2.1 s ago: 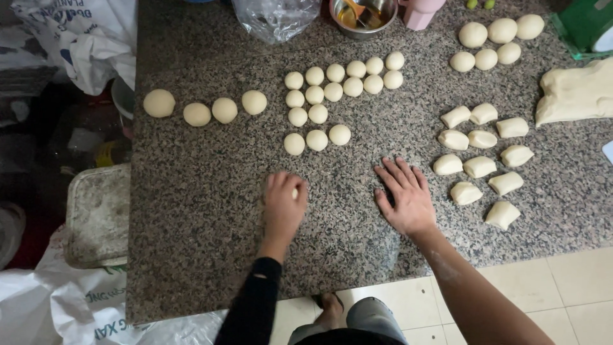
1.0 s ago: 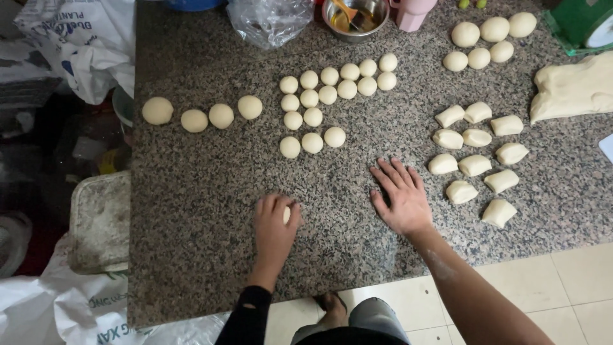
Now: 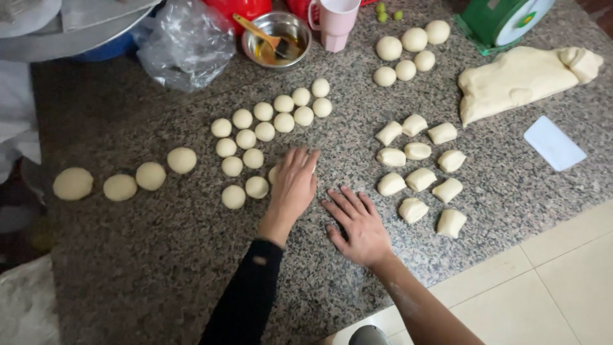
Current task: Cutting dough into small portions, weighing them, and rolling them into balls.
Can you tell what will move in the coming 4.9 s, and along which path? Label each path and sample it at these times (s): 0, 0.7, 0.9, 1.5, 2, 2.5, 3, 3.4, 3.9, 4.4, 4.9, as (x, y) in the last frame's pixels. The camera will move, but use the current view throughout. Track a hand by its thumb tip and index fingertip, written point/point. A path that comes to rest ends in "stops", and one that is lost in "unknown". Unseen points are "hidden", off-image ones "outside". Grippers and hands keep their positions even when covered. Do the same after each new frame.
small dough piece: (413, 210) (413, 210) (408, 209) (290, 261) (273, 265) (258, 268) (245, 247) (243, 259) (242, 249) hidden hidden
left hand: (313, 174)/(316, 149) (300, 258)/(294, 235) (290, 263)/(284, 242) (255, 280)/(249, 264) (293, 276)/(285, 272) (275, 262)/(272, 261) (261, 240)/(255, 242) (262, 258)/(256, 259) (255, 241)/(248, 244) (259, 235)/(254, 240) (271, 252)/(266, 259)
right hand: (330, 228)/(325, 200) (417, 211)/(431, 196) (414, 210)/(426, 206) (289, 259)/(285, 244) (328, 237)/(324, 209) stops

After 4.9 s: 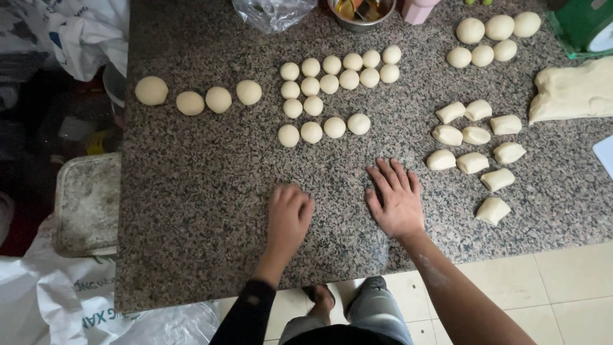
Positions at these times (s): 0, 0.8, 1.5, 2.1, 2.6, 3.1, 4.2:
small dough piece: hidden hidden (273, 201) (279, 215) (285, 228) (275, 229) (377, 124)
small dough piece: (441, 160) (441, 160) (441, 160) (441, 160) (441, 160) (441, 160) (430, 174)
left hand: (310, 197)/(303, 203) (304, 187)/(297, 191) (291, 195)/(283, 197) (299, 201)/(294, 202) (302, 223)/(290, 218) (285, 232)/(276, 213) (367, 149)/(364, 124)
right hand: (369, 190)/(371, 166) (369, 190)/(370, 166) (370, 191)/(371, 166) (370, 189)/(372, 165) (371, 188)/(373, 163) (380, 192)/(381, 166) (435, 179)/(429, 165)

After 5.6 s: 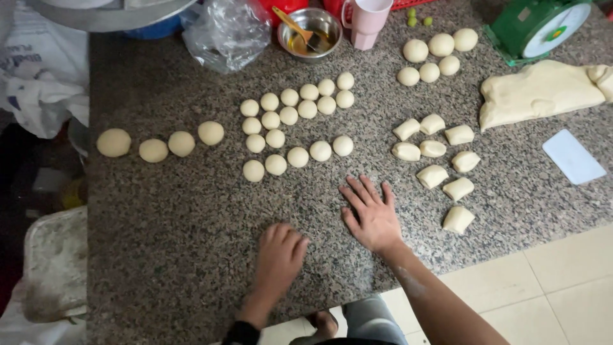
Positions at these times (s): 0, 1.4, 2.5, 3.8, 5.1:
left hand: (304, 237)/(297, 239) (286, 241)/(281, 241) (274, 212)/(270, 218) (266, 220)/(260, 224) (262, 228)/(257, 230)

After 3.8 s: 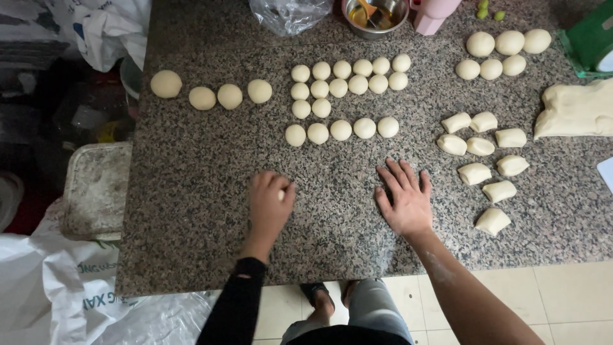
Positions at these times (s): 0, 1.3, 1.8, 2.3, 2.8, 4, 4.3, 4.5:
small dough piece: (280, 195) (274, 205) (281, 197) (288, 188) (298, 155) stops
small dough piece: (451, 145) (451, 145) (451, 145) (451, 145) (451, 145) (446, 142) (370, 191) (367, 204)
left hand: (296, 189)/(288, 192) (290, 196)/(285, 197) (297, 210)/(291, 210) (299, 193)/(289, 161) (309, 161)/(292, 132) (346, 210)/(333, 192) (333, 215)/(325, 198) (339, 195)/(329, 181)
right hand: (378, 190)/(381, 167) (378, 188)/(381, 165) (379, 187)/(383, 164) (378, 187)/(381, 164) (377, 188)/(381, 165) (435, 145)/(432, 133) (370, 178)/(361, 177) (377, 185)/(372, 175)

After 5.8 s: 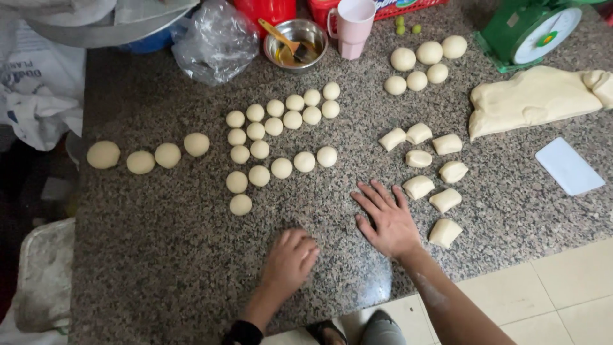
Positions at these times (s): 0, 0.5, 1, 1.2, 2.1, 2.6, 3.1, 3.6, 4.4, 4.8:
small dough piece: hidden (292, 248) (280, 238) hidden hidden hidden (275, 261) (266, 247) (268, 262) (270, 273)
left hand: (316, 247)/(312, 244) (310, 245)/(306, 244) (297, 232)/(292, 233) (311, 239)/(305, 240) (311, 250)/(303, 253) (299, 253)/(292, 254) (291, 258)/(287, 255) (281, 241)/(276, 242) (282, 258)/(275, 256) (282, 271)/(276, 266)

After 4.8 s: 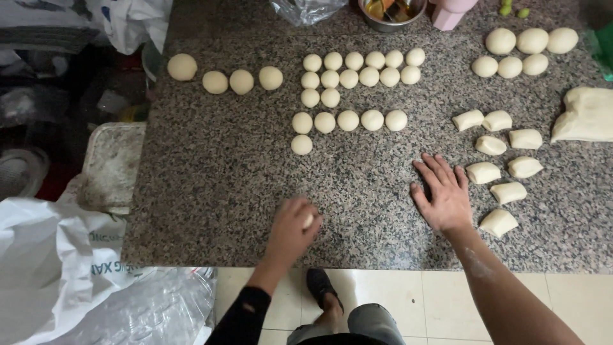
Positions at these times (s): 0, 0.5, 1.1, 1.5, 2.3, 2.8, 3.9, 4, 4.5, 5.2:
small dough piece: (307, 220) (295, 210) (316, 172) (322, 146) stops
small dough piece: (498, 222) (498, 222) (498, 222) (498, 222) (491, 230) (487, 235) hidden hidden hidden hidden
left hand: (323, 220)/(317, 214) (310, 206)/(302, 203) (325, 181)/(322, 147) (329, 152)/(328, 120) (363, 213)/(357, 191) (367, 219)/(360, 199) (398, 186)/(390, 186) (403, 165)/(391, 167) (401, 170)/(391, 179) (385, 189)/(375, 190)
right hand: (412, 186)/(417, 161) (412, 184)/(416, 160) (411, 182)/(416, 159) (410, 186)/(414, 162) (472, 202)/(469, 188) (473, 229)/(467, 221) (447, 193)/(440, 170) stops

